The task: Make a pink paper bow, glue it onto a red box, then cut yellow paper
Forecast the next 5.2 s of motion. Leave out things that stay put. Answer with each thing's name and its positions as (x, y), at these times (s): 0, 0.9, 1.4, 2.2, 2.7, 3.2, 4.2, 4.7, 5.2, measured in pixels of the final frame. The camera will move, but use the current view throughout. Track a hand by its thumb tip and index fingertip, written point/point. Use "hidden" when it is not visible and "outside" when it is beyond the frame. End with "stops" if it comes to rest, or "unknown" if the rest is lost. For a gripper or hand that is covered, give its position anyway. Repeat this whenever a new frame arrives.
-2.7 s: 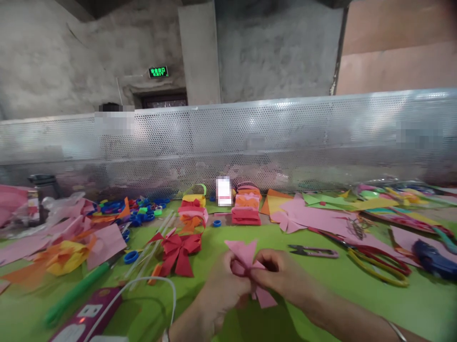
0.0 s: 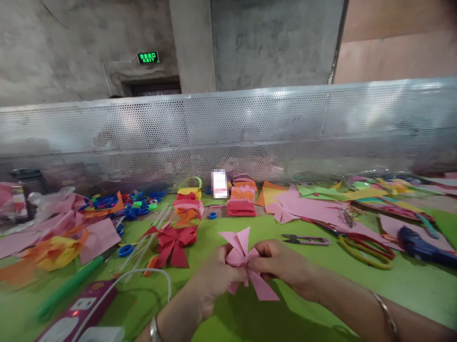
pink paper bow: (245, 262) (248, 258) (247, 258) (246, 248) (248, 255) (245, 261) (245, 262) (242, 257) (239, 252)
left hand: (249, 278)/(248, 253) (248, 266)/(253, 255) (240, 264)/(245, 261) (252, 257)/(248, 242) (245, 243)/(246, 262) (249, 252)/(246, 256) (246, 253)/(240, 254) (244, 247)/(239, 255) unknown
right hand: (251, 270)/(252, 270) (253, 267)/(252, 259) (247, 265)/(249, 265) (249, 251)/(249, 261) (258, 256)/(248, 255) (262, 243)/(249, 244) (252, 255)/(251, 264) (248, 259)/(248, 272) (244, 259)/(250, 272)

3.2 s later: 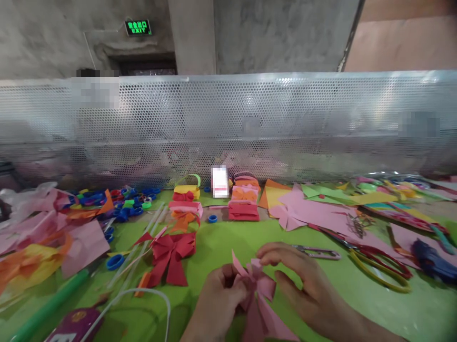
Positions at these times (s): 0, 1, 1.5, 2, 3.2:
pink paper bow: (255, 290) (254, 289) (251, 284) (248, 277) (266, 291)
right hand: (276, 269)/(260, 270) (263, 283)/(263, 294) (259, 289)/(259, 304) (255, 290)/(262, 304) (262, 270)/(264, 270)

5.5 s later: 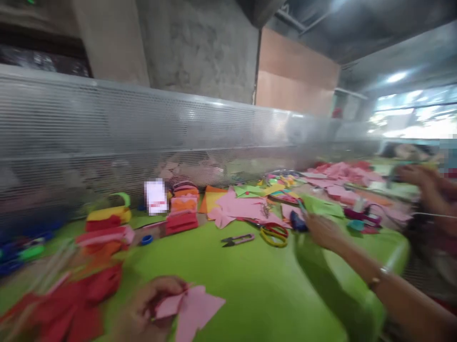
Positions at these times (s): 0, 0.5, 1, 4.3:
pink paper bow: hidden (198, 322) (188, 307) (207, 335)
blue hot glue gun: (300, 223) (306, 237) (214, 268) (265, 272)
right hand: (307, 226)/(296, 223) (297, 245)/(305, 257) (198, 319)/(203, 282) (250, 312)/(241, 287)

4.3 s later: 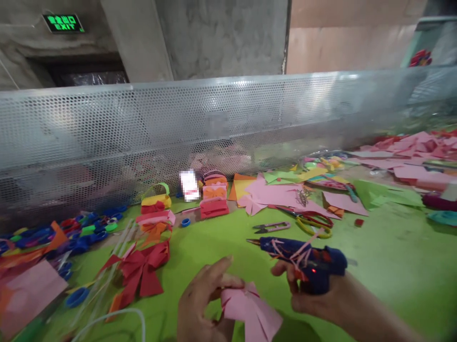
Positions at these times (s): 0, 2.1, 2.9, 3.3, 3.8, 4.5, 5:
pink paper bow: (247, 308) (223, 272) (226, 282) (226, 288) (228, 290) (230, 287) (228, 285)
blue hot glue gun: (308, 261) (361, 232) stops
pink-handled thread snips: (271, 227) (267, 225) (244, 263) (241, 265) (242, 267) stops
left hand: (235, 300)/(230, 261) (230, 266)/(229, 269) (227, 273)/(224, 269) (233, 277)/(226, 273) (230, 279)/(222, 273) (225, 279)/(222, 274) (229, 279)/(223, 273)
right hand: (289, 296)/(278, 271) (280, 228)/(273, 228) (251, 270)/(242, 262) (246, 273)/(245, 275) (242, 271)/(249, 281) (242, 277)/(260, 291) (243, 277)/(252, 292)

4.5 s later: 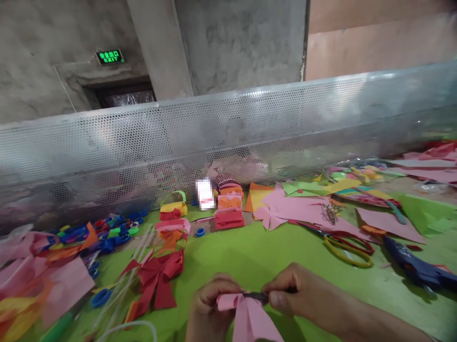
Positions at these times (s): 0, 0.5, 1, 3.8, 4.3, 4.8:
pink paper bow: (246, 313) (244, 310) (247, 314) (239, 290) (249, 300) (259, 317)
pink-handled thread snips: (263, 296) (259, 298) (259, 302) (306, 229) stops
left hand: (241, 302)/(238, 295) (246, 303)/(239, 294) (246, 309)/(242, 296) (247, 291)/(247, 302) (251, 293)/(254, 305) (258, 303)/(260, 318)
right hand: (261, 304)/(282, 324) (261, 304)/(273, 322) (263, 306)/(294, 331) (279, 268)/(272, 263) (262, 287)/(257, 251) (269, 318)/(251, 254)

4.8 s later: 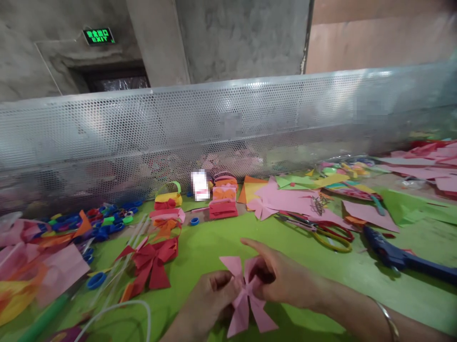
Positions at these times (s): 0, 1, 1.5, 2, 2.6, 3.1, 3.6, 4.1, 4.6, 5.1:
pink paper bow: (245, 294) (223, 271) (221, 272) (224, 270) (251, 315) (245, 303) (246, 304) (247, 314) (251, 310) (245, 307)
pink paper scrap: hidden hidden hidden hidden hidden hidden hidden (250, 276) (258, 277) (273, 237)
left hand: (245, 280)/(246, 294) (229, 262)/(227, 265) (234, 277)/(227, 267) (231, 264)/(227, 263) (265, 312)/(259, 300) (263, 307)/(251, 297) (261, 310)/(252, 299) (260, 315)/(248, 309) (262, 311)/(249, 307) (252, 298)/(245, 287)
right hand: (254, 294)/(241, 240) (246, 272)/(242, 271) (242, 288)/(253, 297) (258, 274)/(265, 287) (253, 287)/(259, 294) (253, 287)/(256, 291) (250, 287)/(253, 293) (254, 281)/(250, 271) (250, 279)/(262, 285) (265, 238)/(269, 244)

